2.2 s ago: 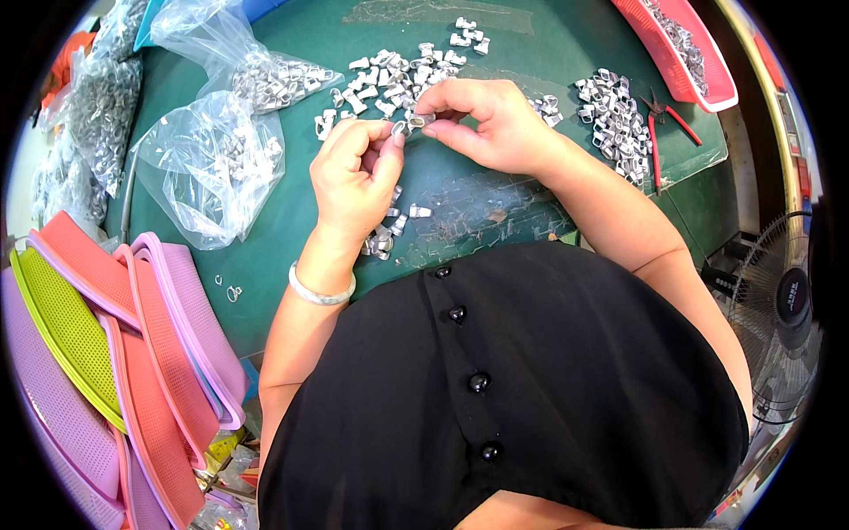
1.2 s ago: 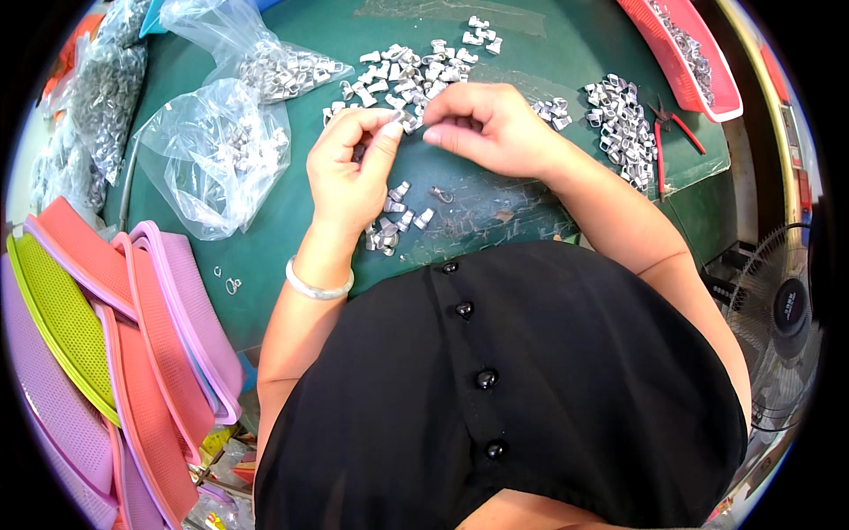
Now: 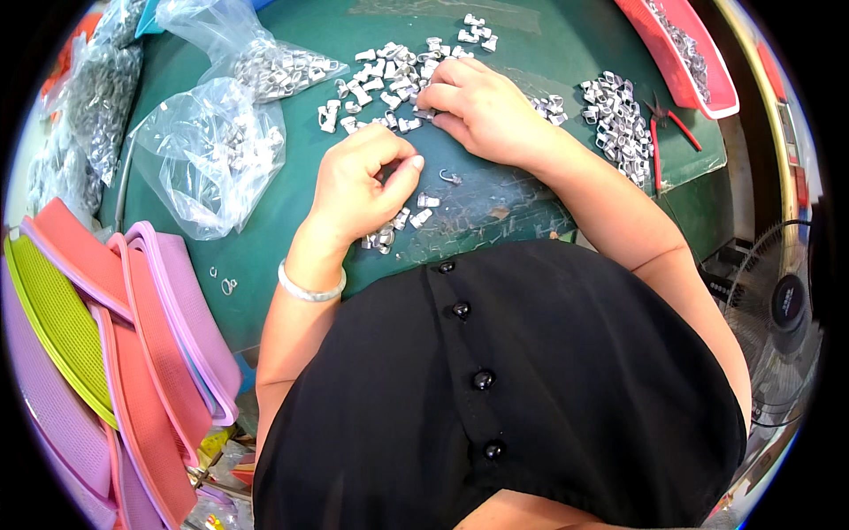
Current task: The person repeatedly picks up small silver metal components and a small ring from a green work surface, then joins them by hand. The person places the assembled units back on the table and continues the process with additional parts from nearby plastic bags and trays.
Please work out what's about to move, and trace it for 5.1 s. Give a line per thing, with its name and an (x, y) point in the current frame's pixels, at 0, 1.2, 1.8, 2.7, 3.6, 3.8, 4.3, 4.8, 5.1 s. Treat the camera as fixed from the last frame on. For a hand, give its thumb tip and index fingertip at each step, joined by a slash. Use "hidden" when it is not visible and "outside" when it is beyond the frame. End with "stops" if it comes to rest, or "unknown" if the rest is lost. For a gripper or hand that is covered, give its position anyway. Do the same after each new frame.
small silver metal clasp: (424, 114) (420, 139) (421, 127) (414, 129) hidden hidden hidden hidden hidden
small silver metal clasp: hidden hidden hidden hidden hidden hidden (446, 87) (415, 116) (408, 121)
left hand: (415, 163)/(409, 162) (416, 152)/(416, 128) (413, 139)/(415, 125) (411, 138)/(416, 121) (403, 135)/(402, 121) (405, 135)/(402, 116) (406, 136)/(403, 115) (415, 134)/(408, 109) (416, 134)/(409, 121)
right hand: (441, 118)/(427, 101) (438, 129)/(431, 121) (440, 131)/(431, 116) (436, 133)/(432, 119) (442, 91)/(437, 76) (440, 94)/(434, 80) (445, 91)/(440, 76) (423, 117)/(392, 82) (423, 123)/(390, 85)

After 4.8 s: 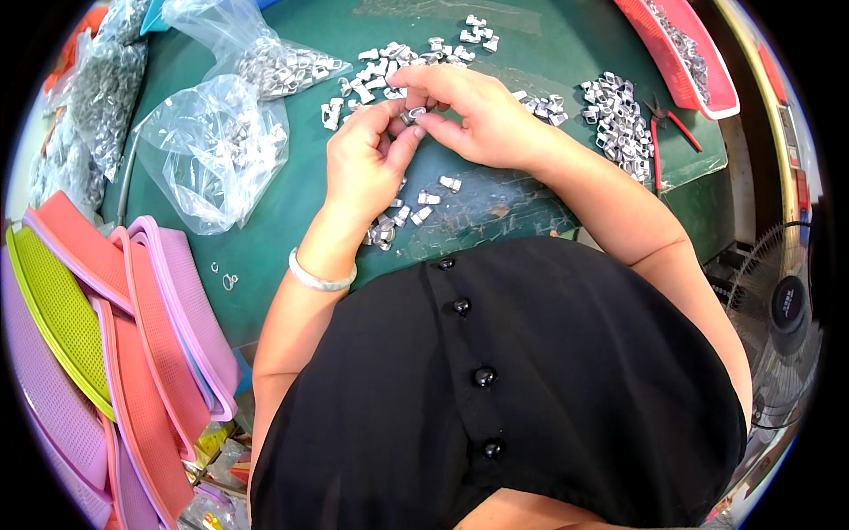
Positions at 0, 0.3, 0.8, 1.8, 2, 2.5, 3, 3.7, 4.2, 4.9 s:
left hand: (417, 132)/(409, 108) (417, 132)/(411, 119) (419, 136)/(412, 115) (392, 122)/(409, 116) (392, 121)/(408, 119) (393, 114)/(407, 127) (393, 118)/(407, 129) (398, 113)/(409, 124) (388, 108)/(400, 117) (360, 105)/(381, 107)
right hand: (425, 116)/(394, 80) (424, 122)/(392, 83) (432, 112)/(406, 73) (422, 129)/(387, 85) (420, 128)/(391, 83) (418, 119)/(393, 68) (417, 122)/(396, 68) (420, 127)/(395, 79) (427, 94)/(408, 69) (423, 118)/(399, 77)

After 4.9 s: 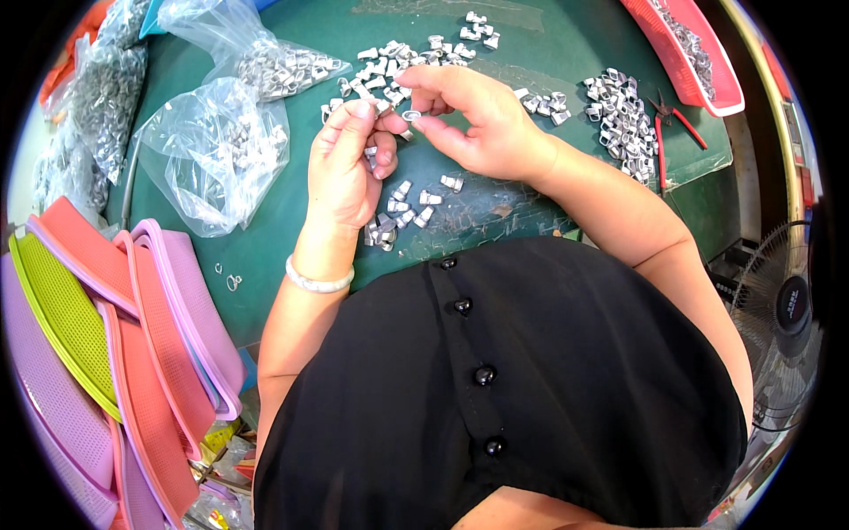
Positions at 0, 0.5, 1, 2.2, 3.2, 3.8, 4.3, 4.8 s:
small silver metal clasp: (411, 115) (411, 117) (413, 120) (416, 133) (450, 197) stops
small silver metal clasp: hidden hidden hidden hidden (405, 109) (410, 120) (433, 176) hidden
left hand: (359, 106)/(381, 107) (363, 107)/(386, 110) (366, 109)/(390, 113) (418, 141)/(405, 133) (414, 136)/(402, 126) (416, 133)/(405, 127) (357, 111)/(362, 114) (359, 116)/(361, 115)
right hand: (422, 118)/(398, 77) (425, 121)/(398, 77) (426, 121)/(399, 77) (426, 127)/(409, 120) (427, 111)/(408, 85) (423, 122)/(404, 95) (446, 185)/(426, 176) (413, 136)/(404, 119)

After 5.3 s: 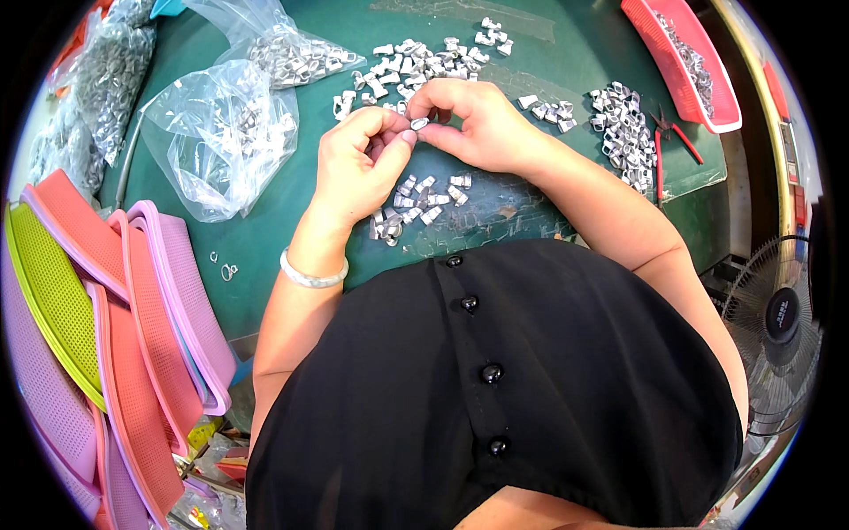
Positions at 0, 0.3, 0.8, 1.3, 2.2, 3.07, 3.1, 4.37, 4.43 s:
small silver metal clasp: (419, 123) (419, 124) (419, 127) (431, 175) hidden hidden hidden hidden hidden
small silver metal clasp: hidden hidden hidden (458, 87) (457, 109) hidden hidden hidden hidden
left hand: (409, 138)/(405, 133) (413, 140)/(406, 132) (416, 141)/(407, 130) (424, 180)/(419, 170) (415, 147)/(411, 143) (380, 126)/(384, 118) (376, 124)/(381, 117) (398, 124)/(389, 108) (396, 124)/(387, 111)
right hand: (426, 131)/(418, 114) (427, 134)/(419, 118) (425, 138)/(413, 112) (460, 91)/(449, 72) (459, 114)/(464, 98) (435, 141)/(425, 122) (431, 129)/(421, 110) (418, 111)/(404, 105) (418, 110)/(405, 104)

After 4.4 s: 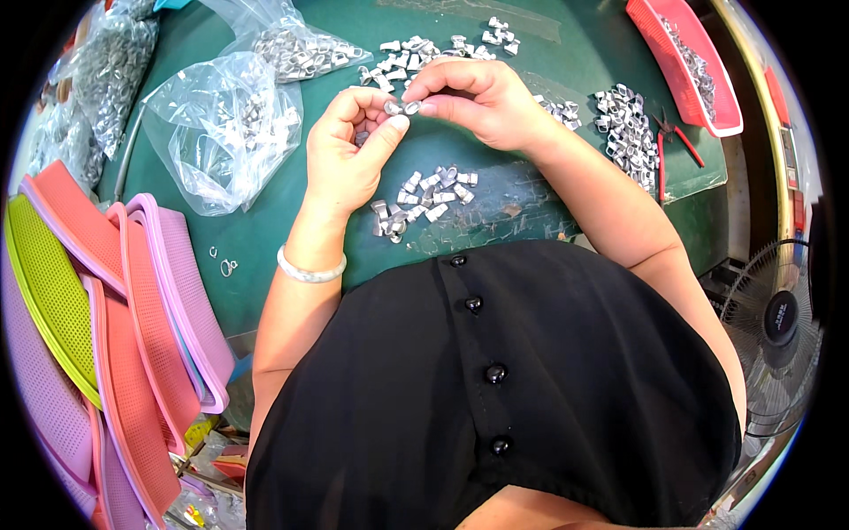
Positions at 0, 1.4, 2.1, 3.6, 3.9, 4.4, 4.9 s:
small silver metal clasp: (413, 107) (414, 112) (412, 116) (415, 114) (465, 115) hidden hidden
left hand: (402, 120)/(394, 107) (403, 119)/(400, 108) (405, 125)/(400, 113) (417, 127)/(407, 123) (409, 123)/(397, 113) (404, 122)/(397, 113) (415, 132)/(408, 116)
right hand: (425, 106)/(412, 100) (423, 118)/(415, 103) (429, 119)/(419, 109) (428, 117)/(403, 109) (483, 116)/(477, 109) (478, 86)/(469, 73) (470, 90)/(463, 80)

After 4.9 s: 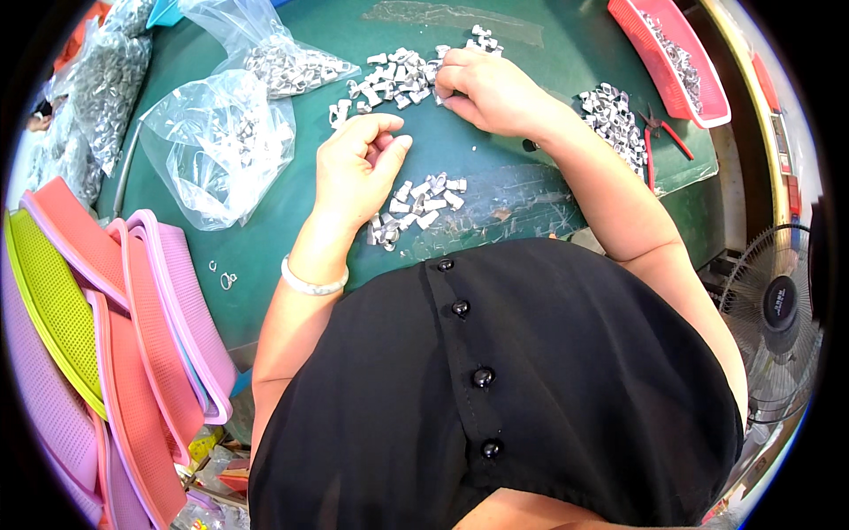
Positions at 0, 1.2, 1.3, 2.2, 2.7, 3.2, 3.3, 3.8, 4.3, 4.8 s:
small silver metal clasp: (440, 98) (415, 134) (415, 134) (418, 138) (414, 135) (418, 138) (418, 138) (417, 140) (419, 141) hidden
left hand: (403, 143)/(397, 128) (424, 150)/(408, 143) (424, 150)/(409, 144) (405, 144)/(410, 130) (418, 151)/(409, 127) (422, 149)/(412, 129) (420, 149)/(413, 130) (411, 149)/(413, 130) (413, 152)/(416, 136) (411, 185)/(427, 165)
right hand: (455, 99)/(448, 89) (430, 137)/(418, 133) (430, 137)/(417, 134) (433, 144)/(425, 128) (431, 140)/(431, 131) (433, 141)/(432, 134) (433, 141)/(432, 134) (434, 141)/(425, 135) (435, 140)/(428, 133) (483, 95)/(476, 82)

